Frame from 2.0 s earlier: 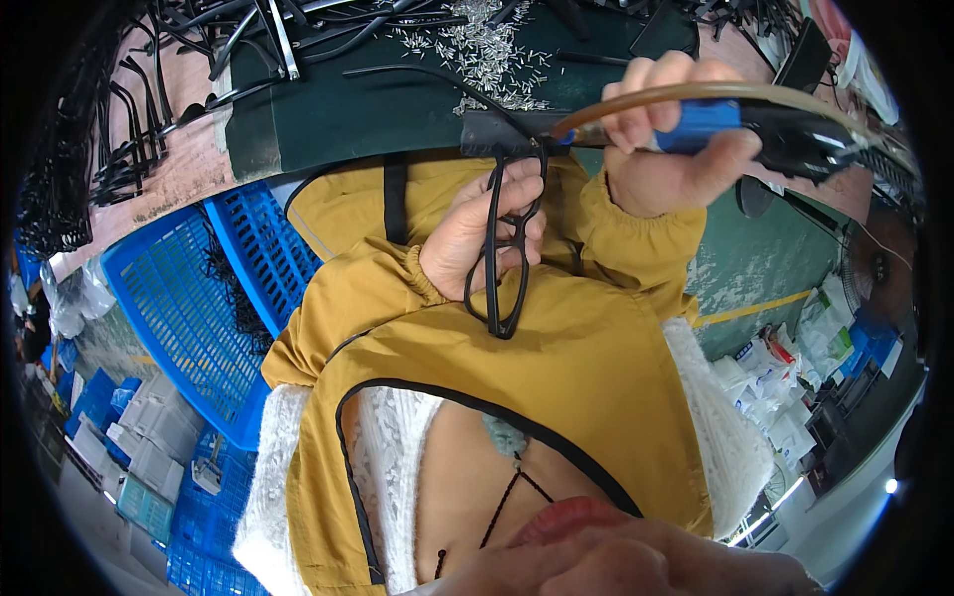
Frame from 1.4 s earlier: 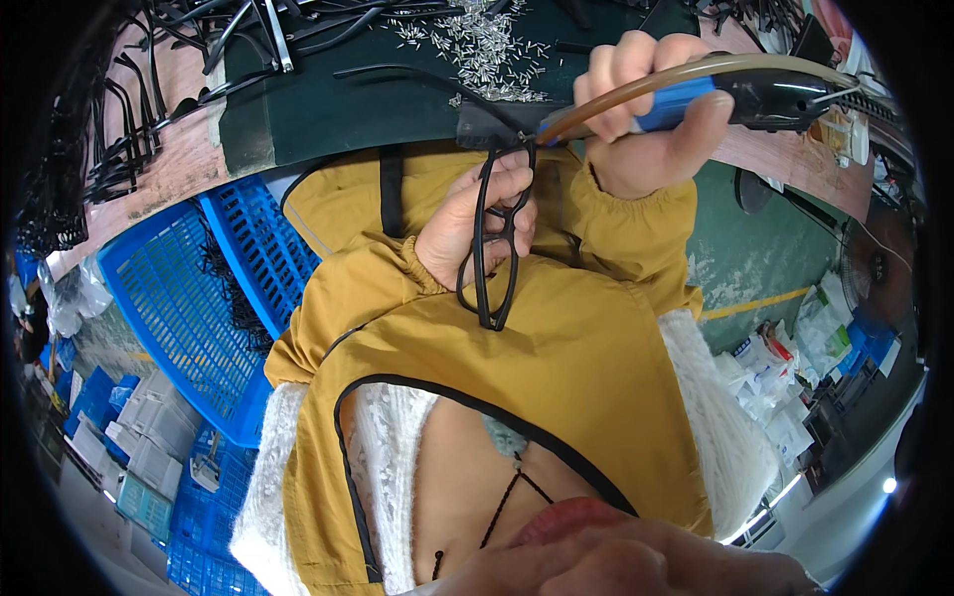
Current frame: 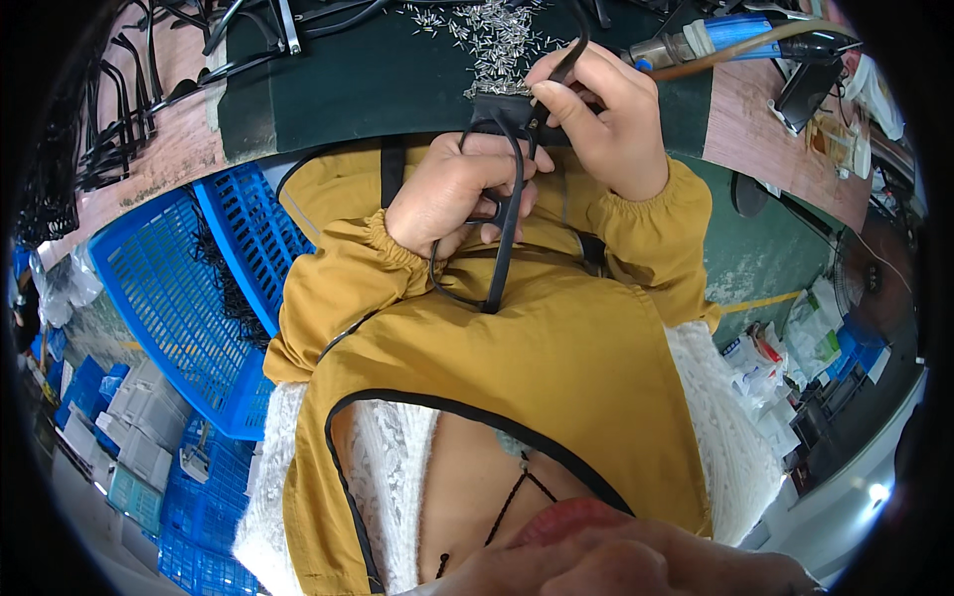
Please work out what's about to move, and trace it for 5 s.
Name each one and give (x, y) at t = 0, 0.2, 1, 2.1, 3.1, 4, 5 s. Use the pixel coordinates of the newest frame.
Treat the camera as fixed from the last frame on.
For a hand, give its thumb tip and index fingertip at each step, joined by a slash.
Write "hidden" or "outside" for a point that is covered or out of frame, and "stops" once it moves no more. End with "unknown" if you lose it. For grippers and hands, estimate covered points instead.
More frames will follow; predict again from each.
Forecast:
blue and black electric screwdriver: (741, 37) (741, 37) (741, 37) (727, 122) (753, 46) (705, 61) (745, 100)
black eyeglasses: (492, 221) (492, 221) (493, 220) (511, 225) (441, 123) (510, 212) (495, 211)
left hand: (527, 157)/(546, 163) (527, 158)/(546, 164) (525, 154)/(548, 163) (530, 150)/(550, 156) (449, 119)/(480, 40) (509, 194)/(544, 161) (505, 185)/(534, 156)
right hand: (538, 81)/(538, 74) (539, 77)/(538, 72) (535, 79)/(534, 70) (773, 145)/(718, 71) (785, 4)/outside (724, 19)/outside (753, 82)/(713, 62)

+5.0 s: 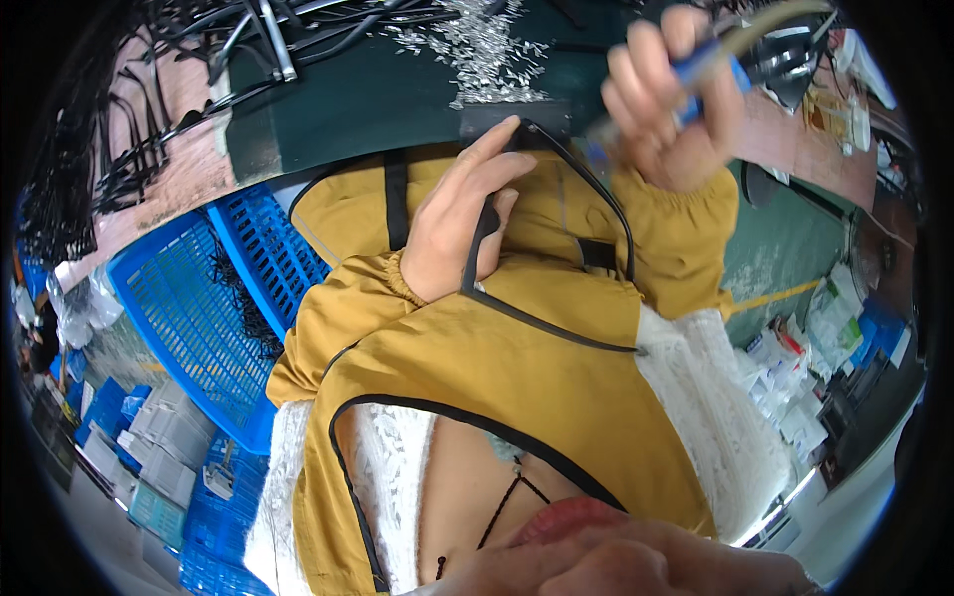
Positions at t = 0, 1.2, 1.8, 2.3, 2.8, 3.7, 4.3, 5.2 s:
blue and black electric screwdriver: (713, 74) (746, 48) stops
black eyeglass frame front: hidden hidden hidden hidden hidden (480, 198) (453, 169) (357, 147)
black eyeglass temple arm: hidden hidden (709, 89) (712, 103) (700, 145) (614, 72) (606, 75) (507, 205)
left hand: (497, 190)/(519, 160) (233, 59)/(233, 69) unknown
right hand: (716, 54)/(676, 42) outside (725, 106)/(724, 108) (706, 112)/(703, 112) (655, 121)/(620, 109) (539, 92)/(546, 82) (530, 104)/(530, 84) outside

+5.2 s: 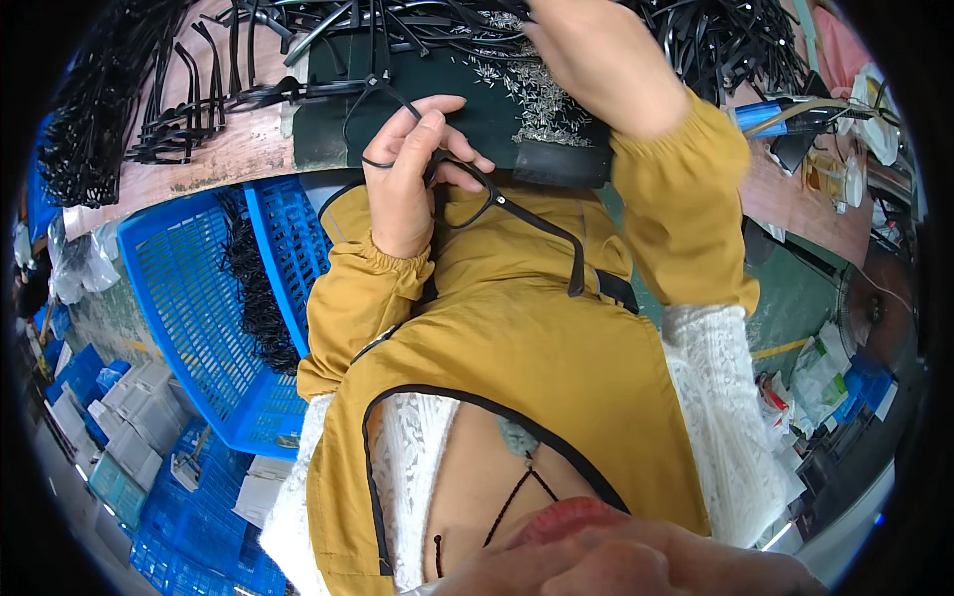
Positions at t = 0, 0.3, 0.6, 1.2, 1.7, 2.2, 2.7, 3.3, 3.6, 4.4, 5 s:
blue and black electric screwdriver: (760, 119) (760, 119) (760, 119) (760, 119) (735, 94) (731, 134) (717, 157) (733, 117) (731, 119) (705, 111) (684, 103)
black eyeglass frame front: (429, 156) (524, 234) (530, 239) (523, 216) (486, 196) (549, 254) (547, 251) (529, 249) (489, 185) (529, 215) (536, 244)
black eyeglass temple arm: (555, 231) (526, 325) (545, 232) (545, 199) (493, 191) (531, 256) (528, 253) (519, 255) (495, 170) (587, 319) (591, 356)
black eyeglass temple arm: hidden (642, 146) (646, 140) (559, 101) (435, 63) (507, 108) (496, 117) (452, 92) (324, 69) (637, 212) (615, 222)
left hand: (428, 110)/(463, 103) (530, 166)/(567, 195) (549, 197)/(582, 200) (558, 164)/(575, 145) (490, 144)/(526, 141) (570, 205)/(578, 202) (566, 201)/(575, 200) (548, 193)/(569, 201) (497, 141)/(533, 108) (545, 193)/(565, 175) (537, 227)/(569, 200)
right hand: outside (596, 144)/(600, 128) (586, 149)/(586, 139) (739, 181)/(744, 166) (780, 74)/(751, 38) (745, 118)/(726, 75) (725, 157)/(712, 122) (763, 78)/(741, 54) (761, 83)/(745, 56) (722, 75)/(693, 58) (676, 54)/(666, 67)

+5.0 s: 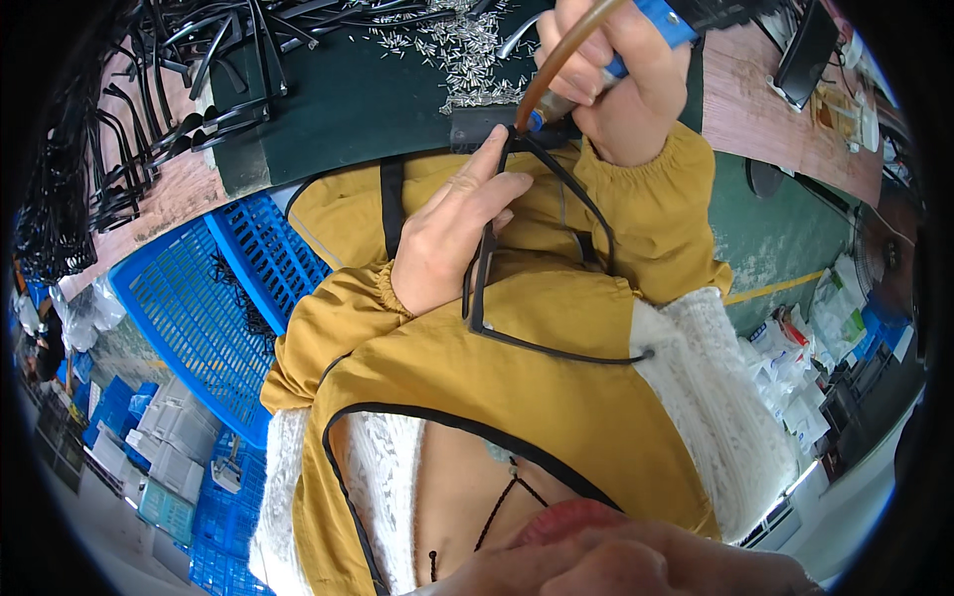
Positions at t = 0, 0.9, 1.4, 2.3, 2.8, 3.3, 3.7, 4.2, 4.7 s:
blue and black electric screwdriver: (644, 33) (678, 215) (380, 230) (325, 248) (274, 308) (747, 77) (754, 18) (772, 44) (772, 44)
black eyeglass frame front: (487, 231) (504, 239) (500, 230) (495, 230) (492, 228) (171, 312) hidden hidden hidden
black eyeglass temple arm: (563, 353) (394, 257) (394, 254) (389, 252) (389, 249) (141, 199) hidden hidden hidden
black eyeglass temple arm: (581, 191) (413, 76) (427, 88) (423, 96) (425, 91) (234, 254) hidden hidden hidden
left hand: (490, 208)/(518, 175) (512, 189)/(534, 171) (513, 173)/(525, 166) (512, 169)/(535, 169) (511, 168)/(540, 168) (164, 259)/(130, 259) (168, 151)/(160, 116) outside (204, 17)/outside
right hand: outside (687, 88)/(690, 48) (645, 93)/(658, 49) (624, 109)/(632, 87) (609, 105)/(632, 67) (771, 43)/(764, 47) (765, 35)/(748, 14) outside (663, 120)/(661, 103)

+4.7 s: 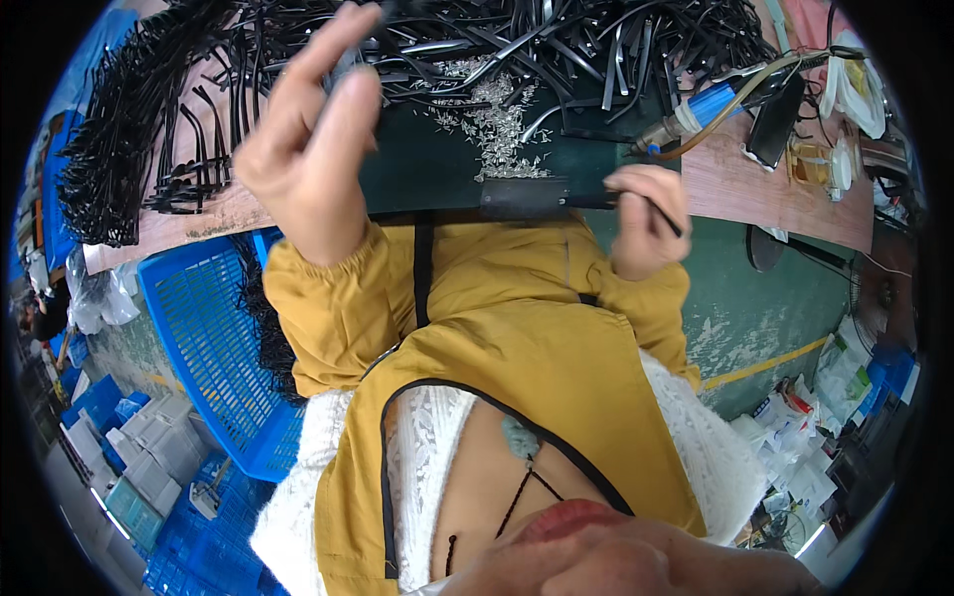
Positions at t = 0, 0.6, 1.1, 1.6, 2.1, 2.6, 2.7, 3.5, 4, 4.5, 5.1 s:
blue and black electric screwdriver: (713, 104) (713, 104) (713, 104) (713, 104) (713, 104) (713, 104) (713, 104) (713, 104) (713, 104) (667, 100) (652, 154)
black eyeglass frame front: (346, 67) (450, 193) (476, 243) (414, 211) (420, 207) (506, 268) (503, 265) (509, 269) (521, 244) (499, 253) (521, 274)
black eyeglass temple arm: (634, 200) (594, 159) (596, 154) (538, 263) (535, 279) (531, 321) (522, 312) (529, 290) (538, 354) (433, 350) (420, 292)
black eyeglass temple arm: hidden hidden hidden hidden (635, 104) (634, 153) (599, 162) (530, 168) (573, 142) (411, 126) (478, 153)
left hand: (356, 73)/(370, 51) (462, 177)/(440, 128) (518, 261)/(463, 203) (428, 181)/(434, 151) (402, 165)/(450, 164) (516, 222)/(553, 239) (516, 222)/(554, 232) (520, 217)/(543, 236) (531, 182)/(548, 162) (502, 207)/(531, 200) (537, 221)/(552, 227)
right hand: (642, 186)/(639, 173) (548, 175)/(553, 164) (533, 171)/(538, 161) (444, 69)/(425, 59) (617, 90)/(617, 78) (579, 163)/(581, 149) (562, 170)/(563, 158) (527, 176)/(530, 169) (761, 115)/(751, 95) (718, 81)/(684, 49) (658, 153)/(649, 122)

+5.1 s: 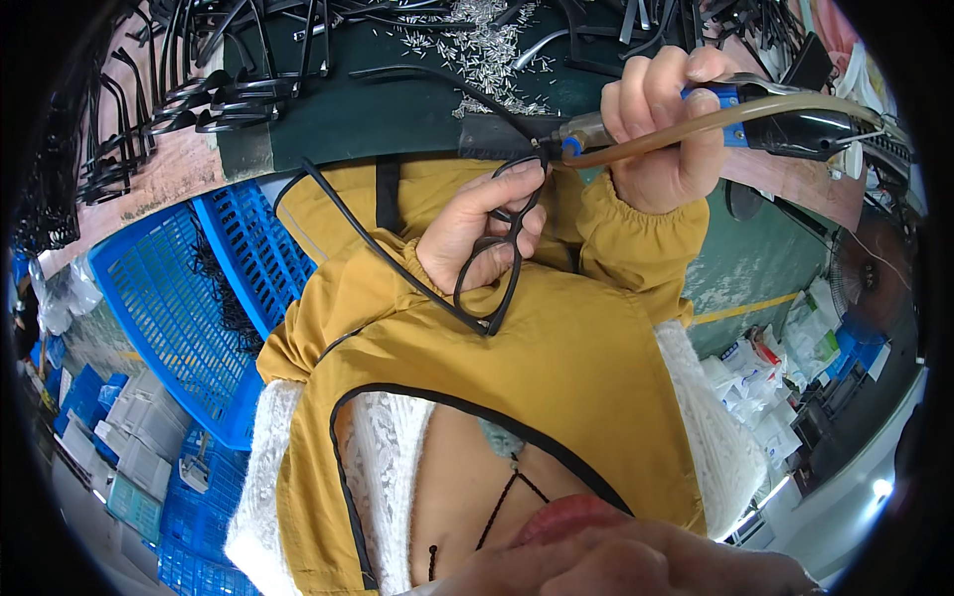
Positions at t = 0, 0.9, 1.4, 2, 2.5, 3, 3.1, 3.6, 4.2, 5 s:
blue and black electric screwdriver: (715, 116) (697, 118) (725, 107) (698, 78) (679, 75) (668, 58) (704, 84) (735, 75) (719, 54) (717, 86)
black eyeglass frame front: (507, 231) (502, 231) (467, 194) (483, 202) (505, 231) (486, 226) (487, 225) (170, 297) hidden hidden
black eyeglass temple arm: (385, 256) (456, 232) (476, 191) (549, 307) (563, 351) (548, 338) (548, 336) (130, 178) hidden hidden
black eyeglass temple arm: (455, 83) (453, 88) (374, 8) (608, 196) (593, 203) (590, 206) (590, 205) (250, 185) hidden hidden
left hand: (529, 168)/(544, 175) (520, 167)/(545, 174) (454, 139)/(514, 120) (499, 175)/(517, 157) (502, 214)/(537, 175) (495, 206)/(523, 176) (494, 206)/(522, 175) (186, 257)/(161, 256) (235, 29)/(237, 42) unknown
right hand: (705, 110)/(698, 70) (663, 102)/(668, 111) (739, 66)/(723, 62) (704, 21)/(684, 3) (661, 23)/(652, 6) (680, 7)/(669, 12) (700, 64)/(682, 52) (754, 49)/(744, 38) (744, 35)/(711, 8) (689, 17)/(694, 10)

